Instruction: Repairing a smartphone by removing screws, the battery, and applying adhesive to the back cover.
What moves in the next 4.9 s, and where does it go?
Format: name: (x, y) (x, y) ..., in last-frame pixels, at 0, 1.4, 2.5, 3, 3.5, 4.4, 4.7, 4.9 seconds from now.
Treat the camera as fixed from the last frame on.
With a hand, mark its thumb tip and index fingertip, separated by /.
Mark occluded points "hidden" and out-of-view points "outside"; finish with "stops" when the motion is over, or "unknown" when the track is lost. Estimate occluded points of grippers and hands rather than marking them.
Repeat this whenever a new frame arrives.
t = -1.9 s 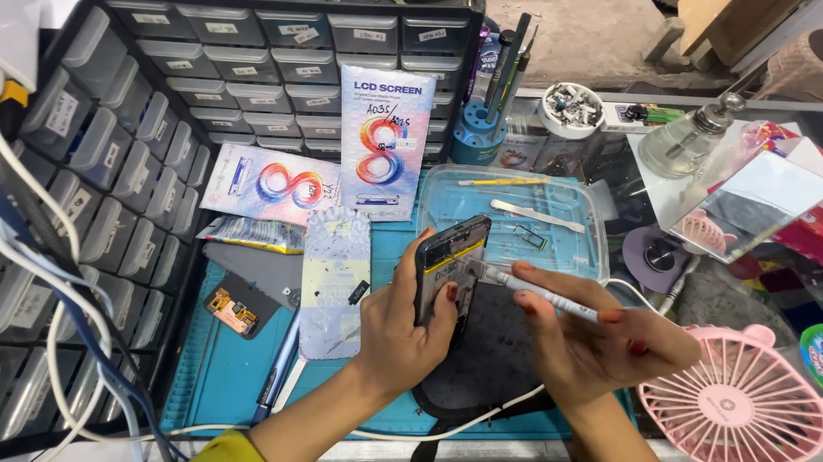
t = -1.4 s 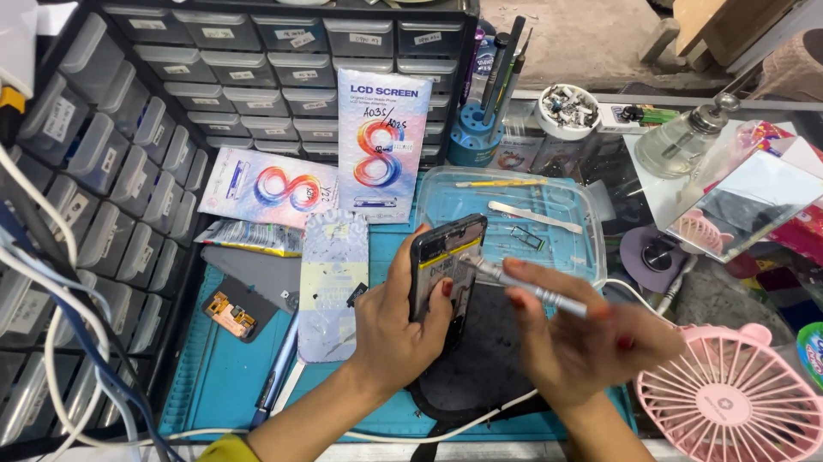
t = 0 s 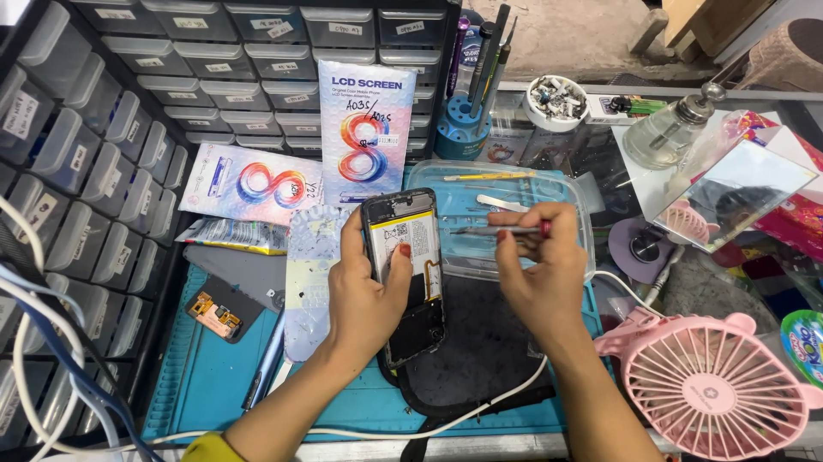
opened black smartphone: (405, 275) (428, 276) (439, 278) stops
silver screwdriver with red cap: (504, 231) (518, 229) (518, 235) (519, 237) (519, 237) (520, 278) (519, 275) (510, 293)
left hand: (400, 250)/(370, 205) (428, 263)/(435, 263) (434, 280)/(441, 277) (432, 280)/(441, 278) (434, 282)/(442, 281) stops
right hand: (506, 232)/(527, 227) (532, 230)/(582, 220) (529, 237)/(580, 229) (530, 240)/(582, 234) (528, 240)/(581, 233) (533, 285)/(600, 302) (533, 283)/(595, 303) (510, 309)/(581, 340)

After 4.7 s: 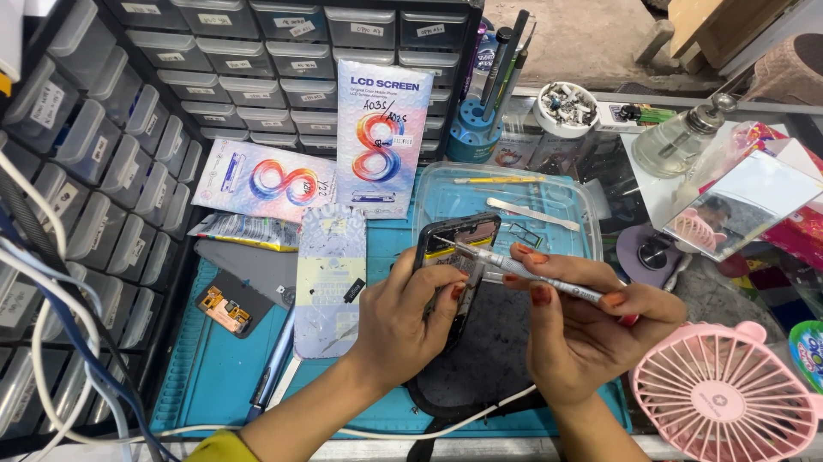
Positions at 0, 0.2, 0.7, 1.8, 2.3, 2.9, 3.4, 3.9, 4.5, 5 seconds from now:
silver screwdriver with red cap: (536, 277) (528, 294) (541, 307) (543, 307) (538, 303) (557, 275) (556, 280) (567, 265) (567, 269) (577, 279)
left hand: (453, 286)/(457, 279) (452, 286)/(454, 277) (458, 299)/(464, 286) (461, 299)/(463, 286) (461, 301)/(464, 286) (442, 276)/(451, 269) (441, 278)/(451, 268) (452, 286)/(460, 259) (442, 284)/(463, 262) (444, 295)/(469, 274)
right hand: (550, 286)/(613, 306) (527, 310)/(600, 342) (567, 275)/(571, 332) (542, 330)/(623, 347) (534, 318)/(596, 316) (566, 263)/(631, 263) (560, 267)/(626, 266) (576, 267)/(642, 280) (568, 270)/(611, 284) (567, 279)/(633, 284)

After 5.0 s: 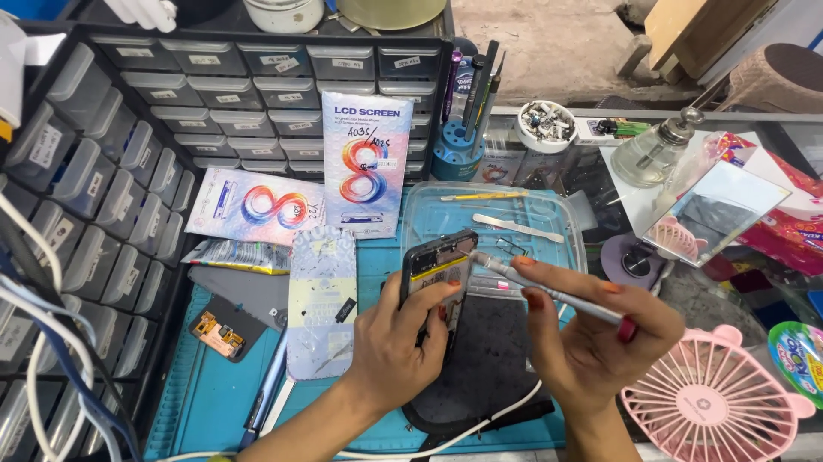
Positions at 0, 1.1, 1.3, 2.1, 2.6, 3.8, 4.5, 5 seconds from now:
opened black smartphone: (436, 298) (437, 300) (435, 299) (435, 297) (434, 297) (413, 296) stops
silver screwdriver with red cap: (548, 290) (549, 292) (548, 286) (543, 285) (549, 279) (539, 240) stops
left hand: (430, 310)/(452, 289) (431, 310)/(452, 300) (430, 310)/(449, 300) (429, 309)/(447, 302) (428, 304)/(446, 300) (408, 290)/(422, 279) (413, 294)/(429, 286) (414, 295)/(431, 287)
right hand: (540, 290)/(597, 293) (537, 293)/(588, 307) (540, 294)/(604, 292) (523, 302)/(598, 293) (531, 282)/(596, 287) (553, 237)/(594, 224) stops

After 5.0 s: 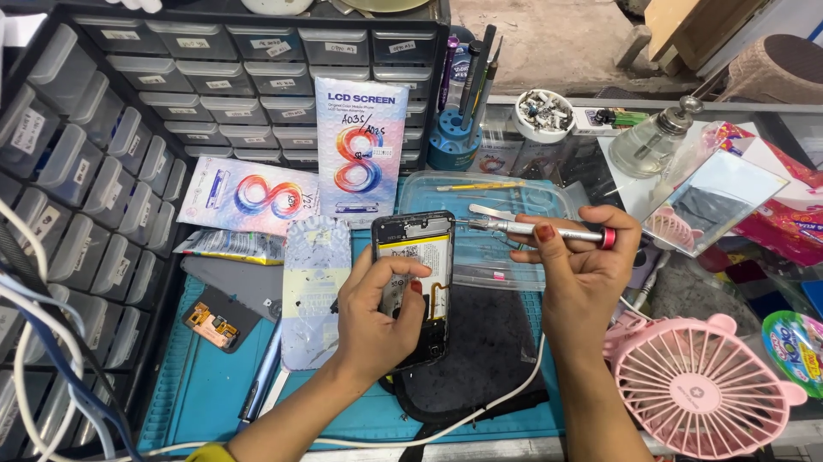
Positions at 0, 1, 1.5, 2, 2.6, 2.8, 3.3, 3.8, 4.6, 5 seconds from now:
opened black smartphone: (413, 289) (424, 289) (422, 290) (424, 291) (429, 293) (427, 293) (397, 286) (354, 259) stops
silver screwdriver with red cap: (534, 230) (544, 255) (543, 253) (549, 255) (558, 256) (548, 255) (566, 238) (475, 243) (499, 250) (495, 251)
left hand: (410, 285)/(428, 277) (420, 295)/(439, 291) (420, 295)/(439, 290) (422, 296)/(441, 290) (424, 299)/(442, 297) (422, 298)/(441, 294) (391, 275)/(404, 262) (336, 242)/(323, 209) (341, 243)/(324, 210) (342, 243)/(327, 209)
right hand: (549, 224)/(590, 214) (542, 260)/(600, 260) (543, 262)/(594, 251) (546, 265)/(595, 252) (559, 266)/(615, 257) (548, 264)/(599, 257) (567, 243)/(629, 248) (478, 245)/(490, 239) (510, 244)/(548, 224) (500, 245)/(539, 223)

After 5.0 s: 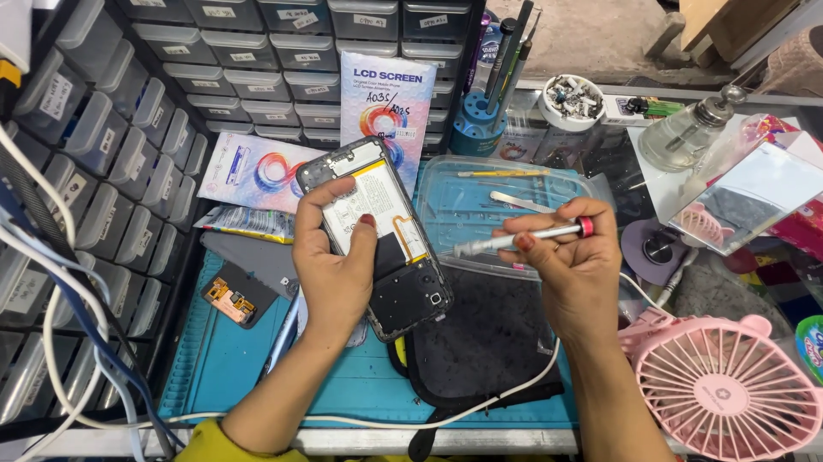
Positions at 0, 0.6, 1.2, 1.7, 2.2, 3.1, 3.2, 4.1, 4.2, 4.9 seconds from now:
opened black smartphone: (374, 239) (370, 235) (368, 234) (371, 233) (370, 235) (371, 236) (371, 235) (374, 238) (373, 236) (415, 277)
silver screwdriver with red cap: (521, 239) (492, 231) (513, 227) (504, 240) (505, 243) (506, 244) (506, 243) (507, 243) (508, 244) (517, 235)
left hand: (365, 223)/(352, 188) (356, 220)/(344, 185) (359, 220)/(344, 185) (360, 220)/(346, 187) (360, 221)/(346, 185) (361, 220)/(347, 186) (362, 221)/(347, 187) (370, 223)/(354, 188) (368, 222)/(349, 185) (413, 235)/(424, 226)
right hand: (526, 233)/(568, 211) (496, 229)/(513, 220) (520, 222)/(545, 213) (520, 232)/(550, 215) (523, 233)/(553, 216) (524, 235)/(556, 217) (524, 233)/(556, 217) (524, 233)/(553, 219) (524, 235)/(557, 219) (543, 228)/(573, 215)

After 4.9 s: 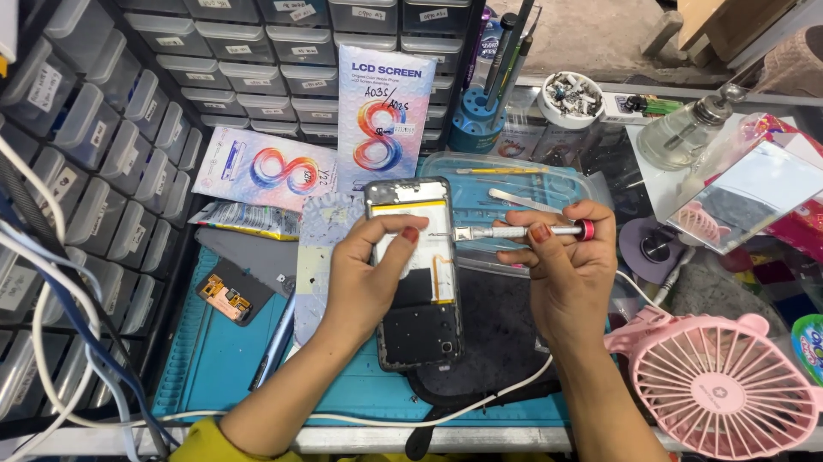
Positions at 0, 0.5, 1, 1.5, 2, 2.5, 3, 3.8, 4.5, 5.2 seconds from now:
opened black smartphone: (414, 273) (422, 277) (420, 274) (403, 255) (363, 224) (364, 224) (360, 224) (364, 224) (361, 222) (348, 216)
silver screwdriver with red cap: (517, 232) (522, 233) (521, 236) (539, 250) (510, 270) (509, 268) (485, 277) (488, 275) (489, 268) (529, 233)
left hand: (412, 232)/(423, 222) (424, 237)/(433, 236) (428, 239)/(433, 233) (407, 233)/(401, 191) (361, 214)/(347, 173) (365, 218)/(354, 178) (365, 217)/(352, 173) (366, 218)/(349, 173) (361, 216)/(336, 169) (345, 209)/(311, 158)
right hand: (543, 225)/(574, 212) (549, 226)/(581, 216) (545, 229)/(580, 221) (551, 251)/(596, 244) (511, 271)/(553, 272) (508, 270)/(547, 271) (469, 288)/(506, 289) (476, 286)/(503, 267) (484, 278)/(512, 257) (516, 236)/(560, 217)

